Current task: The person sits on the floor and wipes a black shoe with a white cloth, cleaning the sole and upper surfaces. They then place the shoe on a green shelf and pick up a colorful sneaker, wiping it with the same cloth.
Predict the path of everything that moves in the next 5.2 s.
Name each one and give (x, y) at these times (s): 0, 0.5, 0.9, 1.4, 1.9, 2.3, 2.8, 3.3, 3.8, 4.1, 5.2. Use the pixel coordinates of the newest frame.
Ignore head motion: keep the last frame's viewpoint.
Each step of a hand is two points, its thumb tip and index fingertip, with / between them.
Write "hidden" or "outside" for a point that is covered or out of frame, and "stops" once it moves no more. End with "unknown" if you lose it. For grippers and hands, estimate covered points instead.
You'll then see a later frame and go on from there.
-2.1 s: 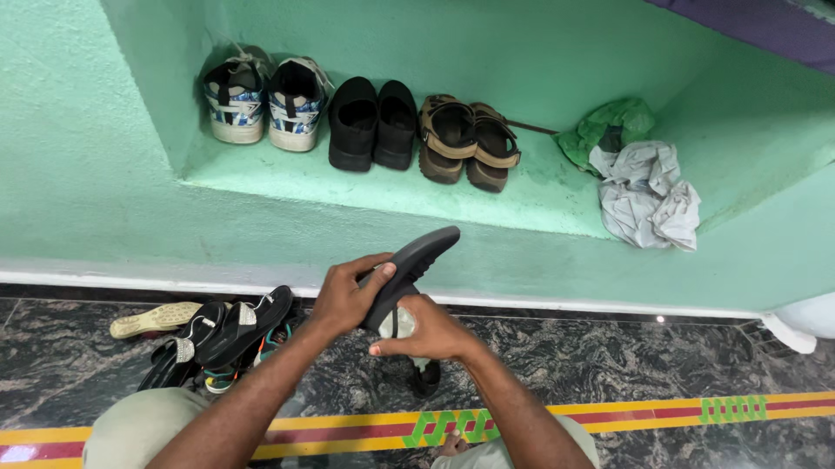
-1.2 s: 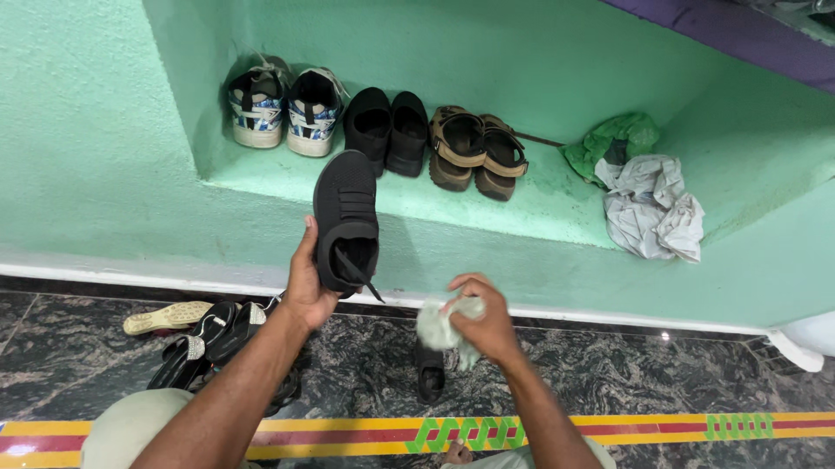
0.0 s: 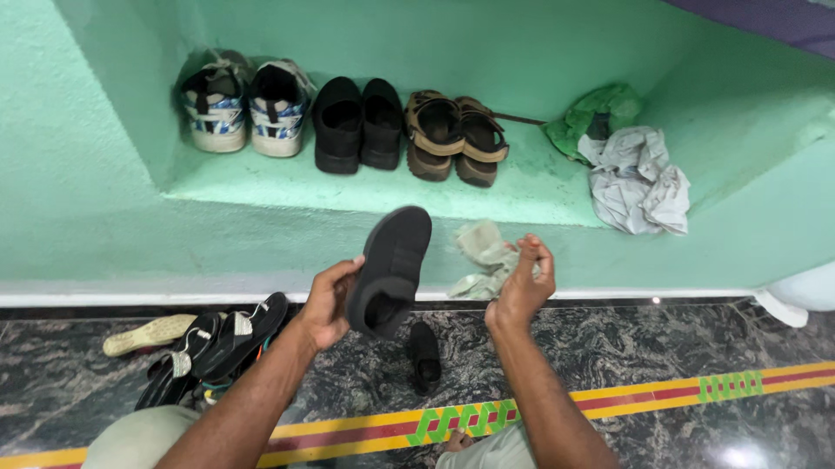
black knit shoe: (390, 270) (394, 321) (385, 304) (395, 295) (405, 290) (406, 297) (391, 278) (388, 298) (384, 279) (392, 265) (364, 270)
white wiping cloth: (485, 259) (410, 252) (444, 328) (432, 335) (429, 338) (430, 341) (438, 324) (407, 264) (443, 275) (374, 289) (435, 256)
left hand: (357, 251)/(388, 266) (383, 278)/(403, 293) (363, 265)/(403, 314) (312, 245)/(315, 258) (383, 297)/(371, 323) (358, 290)/(390, 291) (326, 268)/(389, 266) (350, 271)/(395, 280) (346, 279)/(386, 265) (314, 269)/(374, 273) (355, 298)/(354, 278)
right hand: (529, 240)/(522, 238) (435, 272)/(433, 250) (431, 278)/(436, 244) (410, 310)/(425, 260) (402, 314)/(423, 260) (408, 321)/(422, 263) (419, 301)/(432, 269) (417, 291)/(411, 267) (462, 253)/(452, 241) (374, 303)/(369, 284) (446, 254)/(444, 236)

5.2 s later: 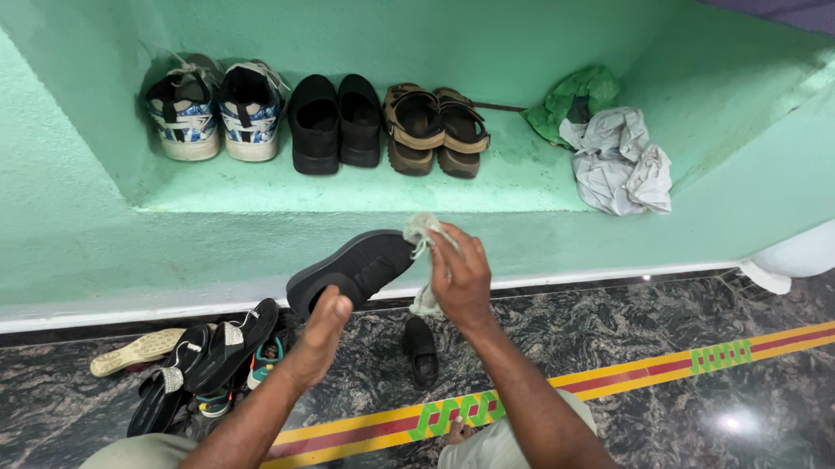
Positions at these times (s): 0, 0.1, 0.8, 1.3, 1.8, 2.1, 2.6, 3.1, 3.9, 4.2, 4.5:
black knit shoe: (352, 272) (352, 280) (351, 283) (355, 268) (358, 269) (372, 270) (351, 245) (400, 286) (377, 267) (380, 272) (367, 268)
white wiping cloth: (423, 254) (417, 262) (421, 261) (327, 302) (432, 274) (412, 263) (357, 366) (426, 346) (437, 315) (442, 279) (405, 252)
left hand: (345, 302)/(344, 281) (392, 340)/(351, 297) (408, 372)/(368, 292) (390, 356)/(376, 332) (390, 351)/(358, 288) (345, 310)/(336, 303) (263, 252)/(353, 225) (332, 268)/(388, 285) (380, 304)/(373, 288) (386, 307)/(377, 289) (387, 295)/(380, 277)
right hand: (434, 251)/(431, 233) (430, 253)/(429, 233) (432, 251)/(419, 234) (346, 323)/(330, 309) (431, 242)/(428, 221) (427, 249)/(429, 230) (367, 329)/(364, 310) (408, 314)/(399, 251) (413, 266)/(435, 251) (470, 228)/(475, 243) (395, 259)/(404, 236)

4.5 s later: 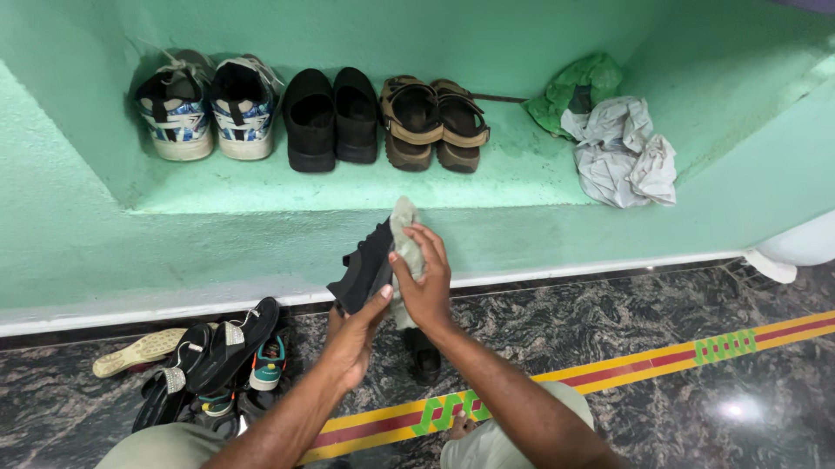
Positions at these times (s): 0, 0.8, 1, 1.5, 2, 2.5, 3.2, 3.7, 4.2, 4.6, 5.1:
black knit shoe: (365, 267) (360, 261) (356, 253) (368, 252) (359, 255) (346, 291) (389, 268) (430, 319) (365, 253) (420, 259) (462, 244)
white wiping cloth: (404, 250) (405, 256) (373, 297) (444, 258) (381, 334) (371, 269) (393, 292) (464, 295) (405, 358) (422, 376) (464, 344)
left hand: (386, 295)/(379, 275) (376, 298)/(360, 273) (368, 294)/(360, 278) (365, 287)/(351, 267) (381, 283)/(341, 247) (376, 305)/(354, 257) (373, 328)/(398, 302) (394, 357)/(412, 343) (372, 297)/(327, 274) (400, 308)/(391, 283) (442, 325)/(443, 277)
right hand: (394, 257)/(403, 233) (405, 270)/(391, 244) (378, 306)/(361, 283) (451, 239)/(445, 215) (386, 300)/(395, 261) (387, 298)/(368, 280) (402, 301)/(387, 276) (440, 252)/(434, 236) (391, 317)/(387, 288) (411, 321)/(407, 303) (466, 291)/(489, 257)

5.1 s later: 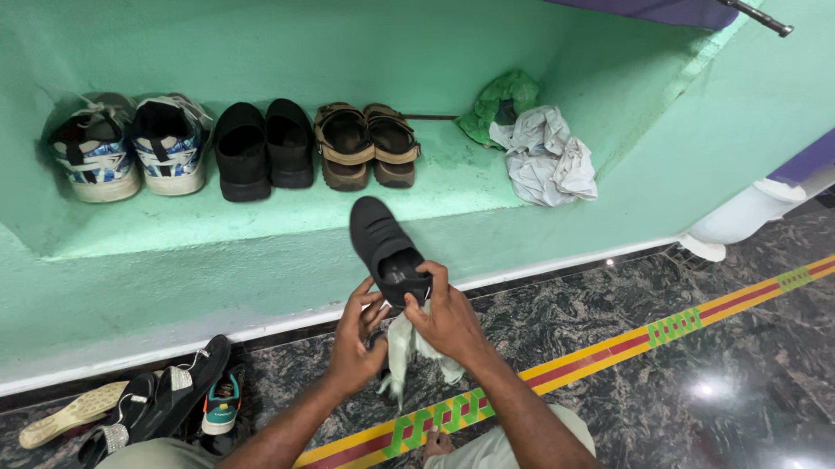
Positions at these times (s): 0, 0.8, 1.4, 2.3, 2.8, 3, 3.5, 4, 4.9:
black knit shoe: (388, 250) (183, 267) (33, 230) (83, 203) stops
black knit shoe: (372, 378) (372, 378) (372, 378) (372, 378) (372, 378) (292, 284) (265, 286) (225, 294) (297, 301)
white wiping cloth: (408, 349) (341, 336) (227, 270) (290, 367) (329, 338) (336, 335) (308, 351) (344, 341) (339, 264)
left hand: (387, 334)/(382, 287) (300, 285)/(233, 272) (193, 255)/(146, 251) (280, 294)/(290, 303) (264, 311)/(265, 320) (266, 316)/(268, 323) (271, 300)/(249, 298) (269, 273)/(287, 270) (337, 329)/(316, 274)
right hand: (406, 298)/(424, 263) (303, 295)/(309, 242) (183, 245)/(199, 181) (284, 322)/(280, 309) (321, 300)/(348, 291) (321, 298)/(346, 284) (300, 301)/(302, 293) (324, 295)/(323, 288) (333, 274)/(340, 242)

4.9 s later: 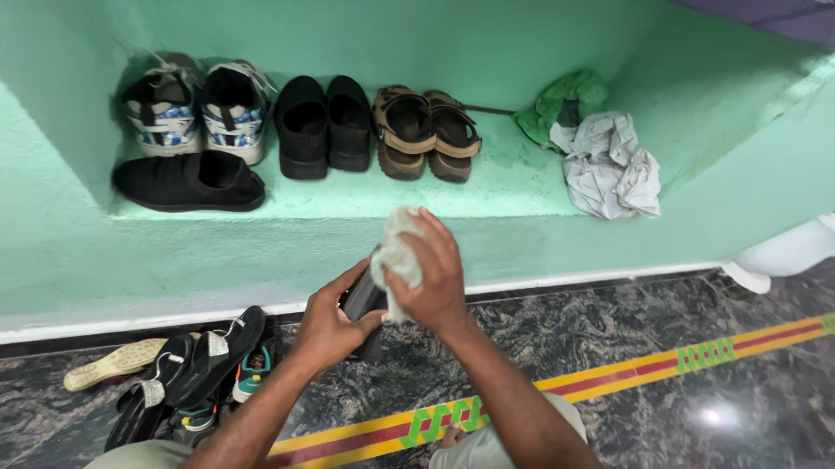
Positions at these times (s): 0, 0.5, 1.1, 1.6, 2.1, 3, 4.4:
black knit shoe: (367, 297) (354, 268) (375, 287) (336, 273) (316, 258) (309, 244) (355, 279)
white wiping cloth: (397, 258) (372, 270) (429, 235) (365, 266) (414, 266) (399, 286) (385, 252)
left hand: (383, 322)/(365, 262) (369, 307)/(356, 264) (386, 329)/(369, 269) (317, 266)/(343, 259) (328, 259)/(345, 253) (299, 240)/(302, 253) (309, 281)/(366, 271)
right hand: (388, 267)/(401, 235) (364, 297)/(374, 265) (433, 240)/(441, 212) (352, 303)/(351, 273) (427, 240)/(424, 236) (394, 265)/(386, 251) (370, 270)/(383, 237)

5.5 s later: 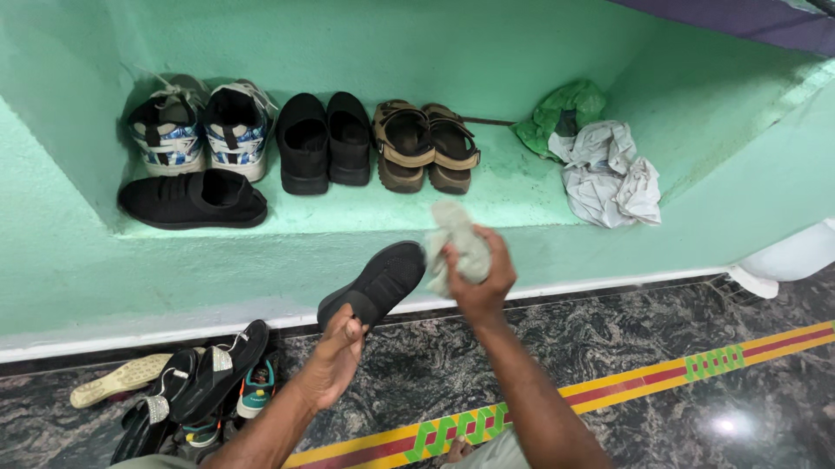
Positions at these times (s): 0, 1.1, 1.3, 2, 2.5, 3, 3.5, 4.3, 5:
black knit shoe: (374, 287) (357, 288) (361, 275) (325, 262) (367, 296) (378, 265) (341, 244) (347, 233) (346, 232)
white wiping cloth: (455, 248) (404, 260) (437, 245) (373, 330) (402, 326) (399, 304) (420, 245) (363, 271) (395, 227)
left hand: (355, 325)/(370, 309) (328, 322)/(364, 283) (334, 320)/(359, 277) (216, 279)/(320, 267) (298, 279)/(359, 304) (369, 321)/(335, 288) (350, 275)/(339, 270) (349, 275)/(346, 258) (340, 268)/(338, 258)
right hand: (443, 248)/(471, 227) (399, 270)/(402, 245) (429, 249)/(447, 228) (360, 331)/(361, 308) (378, 326)/(381, 263) (402, 263)/(391, 267) (415, 232)/(435, 217) (365, 301)/(355, 252) (390, 242)/(399, 194)

